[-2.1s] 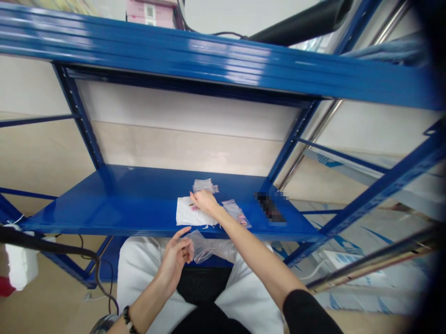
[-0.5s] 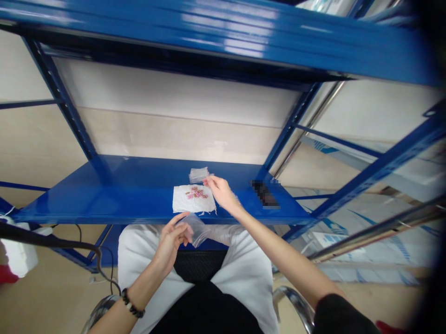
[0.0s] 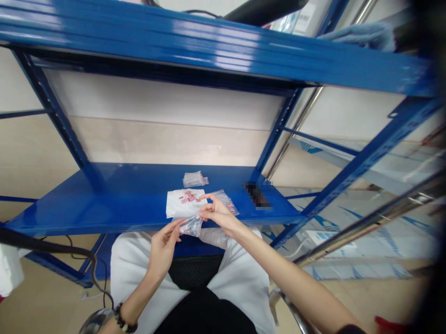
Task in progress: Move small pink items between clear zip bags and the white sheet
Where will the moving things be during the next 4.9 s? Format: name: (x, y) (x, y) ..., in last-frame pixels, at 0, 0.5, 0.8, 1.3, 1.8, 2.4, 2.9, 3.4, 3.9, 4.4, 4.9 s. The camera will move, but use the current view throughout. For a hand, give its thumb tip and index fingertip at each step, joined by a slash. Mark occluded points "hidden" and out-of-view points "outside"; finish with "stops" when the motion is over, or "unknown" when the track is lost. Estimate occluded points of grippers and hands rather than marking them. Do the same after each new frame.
clear zip bag: (191, 225) (194, 177) stops
clear zip bag: (224, 201) (224, 201) (224, 201) (221, 202) (200, 234) (201, 260) (199, 250) (204, 246) (202, 246) (202, 253) (199, 252)
left hand: (183, 227)/(185, 219) (192, 236)/(197, 221) (191, 236)/(196, 221) (193, 246)/(205, 235) (195, 238)/(201, 231) (204, 247)/(203, 259) (195, 240)/(195, 242) (193, 237)/(195, 233) (201, 241)/(202, 249) (202, 246)/(204, 253) (200, 247)/(199, 257)
right hand: (198, 214)/(199, 199) (201, 168)/(198, 167) (206, 169)/(203, 168) (224, 201)/(222, 201) (206, 242)/(197, 238) (204, 243)/(203, 246) (205, 243)/(205, 248) (204, 246)/(205, 248) (202, 244)/(202, 250) (201, 247)/(200, 252) (199, 250)/(199, 254)

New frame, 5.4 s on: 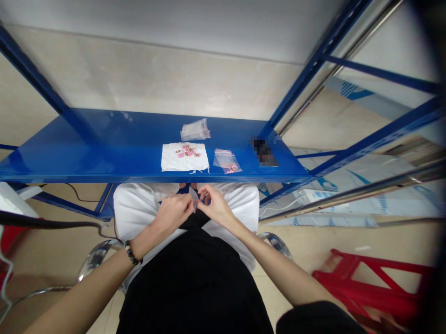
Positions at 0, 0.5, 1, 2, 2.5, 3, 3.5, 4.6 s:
clear zip bag: (194, 200) (198, 199) (199, 192) (196, 188) (197, 195) (194, 205) stops
bunch of small pink items: hidden hidden hidden hidden (201, 203) (195, 212) (196, 211) hidden
left hand: (190, 202)/(189, 208) (193, 202)/(192, 208) (190, 191)/(193, 194) (187, 187)/(189, 190) (189, 192)/(193, 192) (191, 195)/(199, 188) (189, 194)/(197, 187) (196, 207)/(199, 201)
right hand: (201, 201)/(200, 195) (202, 200)/(196, 191) (206, 189)/(204, 184) (217, 180)/(207, 174) (210, 186)/(201, 186) (202, 197)/(195, 195) (204, 197)/(198, 196) unknown

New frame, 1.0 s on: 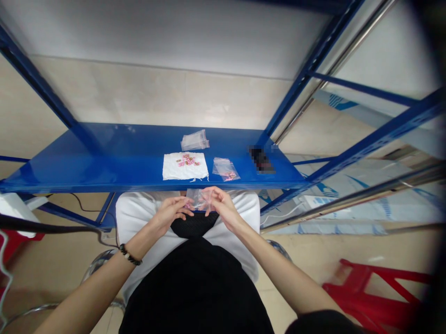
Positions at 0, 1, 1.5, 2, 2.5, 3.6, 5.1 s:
clear zip bag: (199, 199) (196, 196) (197, 203) (195, 213) (195, 214) (196, 215) (177, 191)
bunch of small pink items: hidden hidden (201, 211) (195, 220) (196, 220) hidden hidden
left hand: (191, 199)/(193, 202) (187, 195)/(189, 198) (189, 199)/(193, 200) (191, 203)/(198, 196) (189, 202)/(197, 195) (195, 214)/(199, 208) (181, 191)/(185, 197)
right hand: (205, 197)/(203, 192) (216, 188)/(206, 182) (210, 194)/(201, 194) (202, 205)/(195, 203) (204, 205)/(198, 204) unknown

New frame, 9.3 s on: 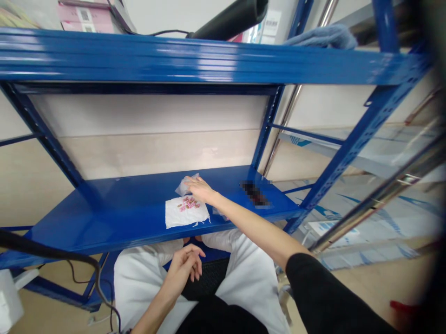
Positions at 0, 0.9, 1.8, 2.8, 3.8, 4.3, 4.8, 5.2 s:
clear zip bag: (220, 212) (223, 209) (224, 203) (201, 246) (205, 261) (203, 263) (202, 264) (200, 266)
left hand: (199, 248)/(204, 255) (202, 251)/(206, 255) (203, 252)/(206, 256) (191, 245)/(190, 243) (211, 265)/(210, 271) (207, 266)/(208, 274) (203, 264)/(204, 276) (202, 264)/(202, 277)
right hand: (194, 193)/(187, 194) (226, 206)/(224, 205) (222, 190)/(222, 192) (210, 244)/(211, 250) (203, 257)/(205, 265) (201, 259)/(205, 265) stops

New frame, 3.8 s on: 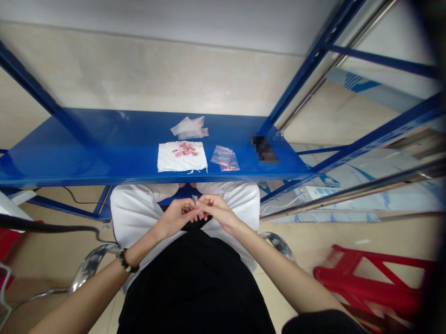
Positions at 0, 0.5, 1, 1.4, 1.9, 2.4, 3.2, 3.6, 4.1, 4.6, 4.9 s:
clear zip bag: (197, 208) (195, 209) (193, 210) (191, 212) (193, 204) (197, 201) (203, 195) (201, 194) (195, 190) (199, 196) (198, 193)
left hand: (204, 210)/(201, 214) (199, 210)/(199, 216) (196, 208)/(194, 218) (194, 208)/(192, 218) (190, 202)/(190, 209) (194, 210)/(193, 217) (194, 196)/(194, 203) (190, 193)/(189, 198) (186, 191)/(186, 195) (191, 196)/(190, 200) (190, 194)/(190, 199)
right hand: (196, 202)/(197, 209) (193, 204)/(197, 209) (191, 203)/(196, 210) (190, 205)/(196, 211) (197, 205)/(203, 208) (199, 206)/(196, 194) (204, 196)/(203, 188) (205, 202)/(204, 190) (215, 185)/(211, 185) (210, 188)/(209, 190) (215, 183)/(210, 184)

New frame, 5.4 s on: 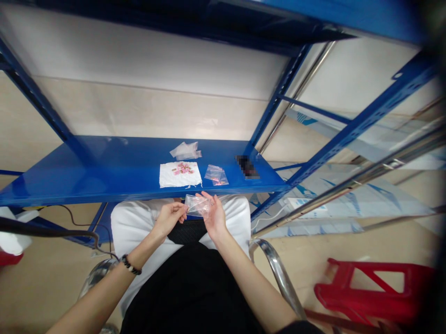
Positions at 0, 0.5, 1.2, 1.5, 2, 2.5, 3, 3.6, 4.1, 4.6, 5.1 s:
clear zip bag: (198, 205) (197, 211) (196, 213) (195, 210) (181, 192) (183, 190) (184, 192) (177, 180) (183, 147) stops
bunch of small pink items: hidden (198, 219) (195, 223) (194, 225) (185, 196) (176, 170) hidden hidden hidden hidden hidden
left hand: (190, 206)/(189, 211) (191, 206)/(193, 217) (190, 210)/(191, 217) (190, 208)/(189, 215) (173, 196)/(175, 196) (172, 192)/(174, 196) (173, 191)/(174, 197) (166, 186)/(171, 186) (187, 199)/(190, 204) (189, 201)/(190, 209) (191, 204)/(192, 211)
right hand: (214, 194)/(203, 193) (206, 206)/(200, 208) (203, 209)/(200, 212) (202, 208)/(199, 214) (195, 171)/(199, 187) (171, 161)/(176, 166) (166, 166)/(168, 168) (180, 166)/(177, 160) (188, 143)/(188, 135) (211, 168)/(209, 163) (212, 176)/(215, 176)

